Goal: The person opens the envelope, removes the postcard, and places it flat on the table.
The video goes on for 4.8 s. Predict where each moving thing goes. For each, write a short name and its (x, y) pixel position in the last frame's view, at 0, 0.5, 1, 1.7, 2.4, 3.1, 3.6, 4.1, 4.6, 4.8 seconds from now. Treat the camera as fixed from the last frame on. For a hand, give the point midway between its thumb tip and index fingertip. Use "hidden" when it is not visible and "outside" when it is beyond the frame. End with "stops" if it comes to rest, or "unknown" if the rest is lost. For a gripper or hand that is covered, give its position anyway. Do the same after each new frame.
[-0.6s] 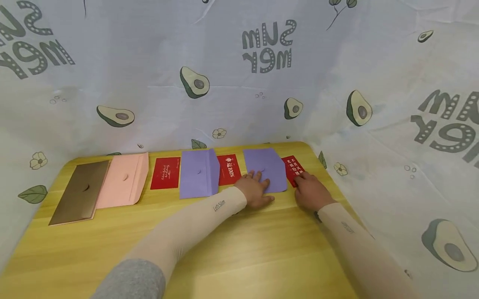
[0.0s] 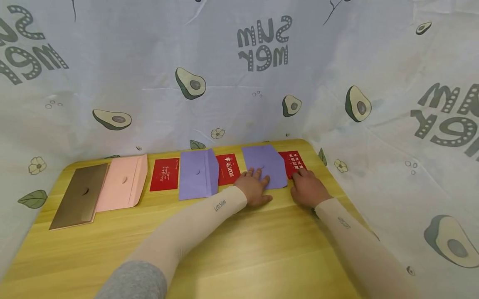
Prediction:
gold envelope: (81, 195) (81, 195) (81, 195) (81, 195) (78, 189) (75, 191) (68, 190) (59, 195) (70, 188) (102, 180)
left hand: (280, 188) (263, 184) (188, 198) (131, 187) (97, 191) (88, 194) (78, 195) (65, 200) (78, 192) (109, 184)
right hand: (305, 182) (292, 187) (245, 203) (216, 193) (208, 186) (211, 190) stops

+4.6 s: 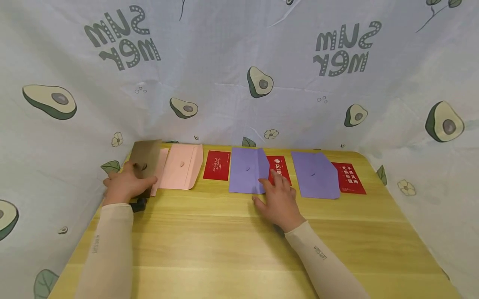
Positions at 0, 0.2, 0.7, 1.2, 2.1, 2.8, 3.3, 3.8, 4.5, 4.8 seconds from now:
gold envelope: (142, 165) (169, 163) (232, 190) (236, 195) (229, 225) (228, 240) (226, 242) (222, 240) stops
left hand: (152, 170) (178, 167) (239, 197) (248, 203) (239, 220) (239, 235) (238, 231) (232, 239) stops
right hand: (266, 191) (265, 190) (262, 183) (257, 188) (249, 206) (247, 218) (241, 230) (231, 232) (234, 230) (237, 229)

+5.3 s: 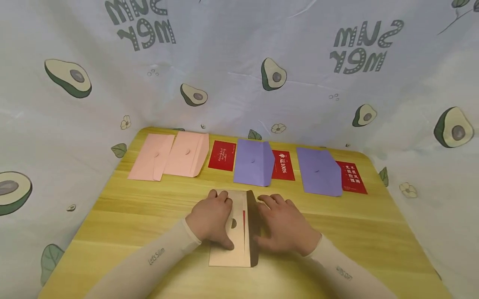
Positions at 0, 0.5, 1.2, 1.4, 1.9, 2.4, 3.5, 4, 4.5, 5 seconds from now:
red postcard with three lines of white text: (244, 221) (244, 221) (244, 221) (244, 221) (244, 221) (244, 221) (244, 221) (244, 221) (246, 223) (249, 232)
left hand: (237, 229) (237, 229) (248, 230) (248, 226) (258, 226) (256, 224) (261, 227) stops

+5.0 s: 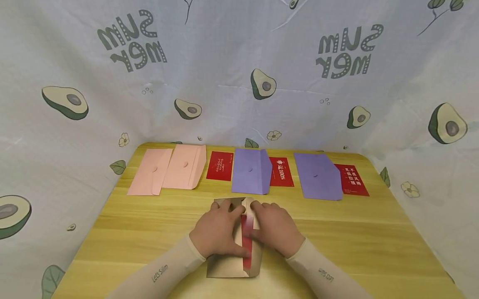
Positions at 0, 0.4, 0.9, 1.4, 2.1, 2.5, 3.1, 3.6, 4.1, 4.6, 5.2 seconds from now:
gold envelope: (234, 238) (234, 238) (233, 238) (233, 238) (233, 239) (227, 238) (186, 241) (163, 242) (157, 240) (163, 238) (163, 238)
red postcard with three lines of white text: (247, 239) (249, 238) (251, 236) (252, 235) (254, 237) (252, 237) (229, 234) (211, 237) (201, 239) (210, 238) (210, 238)
left hand: (256, 234) (256, 234) (255, 234) (255, 234) (255, 236) (251, 233) (210, 233) (188, 236) (185, 234) (185, 206) (169, 166)
right hand: (260, 222) (261, 221) (263, 222) (263, 221) (266, 221) (268, 220) (253, 218) (233, 219) (226, 223) (229, 219) (274, 226)

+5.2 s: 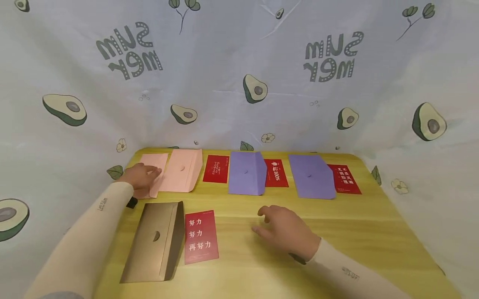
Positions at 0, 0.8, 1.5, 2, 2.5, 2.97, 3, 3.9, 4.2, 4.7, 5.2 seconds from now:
pink envelope: (148, 174) (137, 174) (160, 173) (217, 211) (238, 224) (251, 238) (251, 239) (247, 243) (247, 238) stops
left hand: (165, 169) (150, 173) (171, 167) (234, 209) (258, 226) (263, 237) (263, 238) (255, 245) (256, 240) stops
right hand: (266, 224) (286, 224) (272, 217) (265, 206) (273, 218) (279, 215) (278, 214) (267, 217) (262, 224) (256, 233) (260, 232)

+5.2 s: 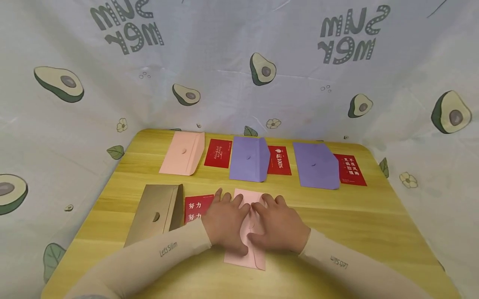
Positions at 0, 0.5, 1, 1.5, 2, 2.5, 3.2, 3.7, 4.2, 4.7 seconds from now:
pink envelope: (246, 228) (246, 228) (248, 229) (253, 228) stops
left hand: (256, 230) (256, 229) (256, 230) (257, 230) (257, 231) (266, 228) (278, 224) (276, 225) (275, 226) (277, 222)
right hand: (260, 223) (261, 222) (265, 219) (284, 222) (284, 225) (285, 226) (285, 226) (286, 226) (285, 226) (282, 224)

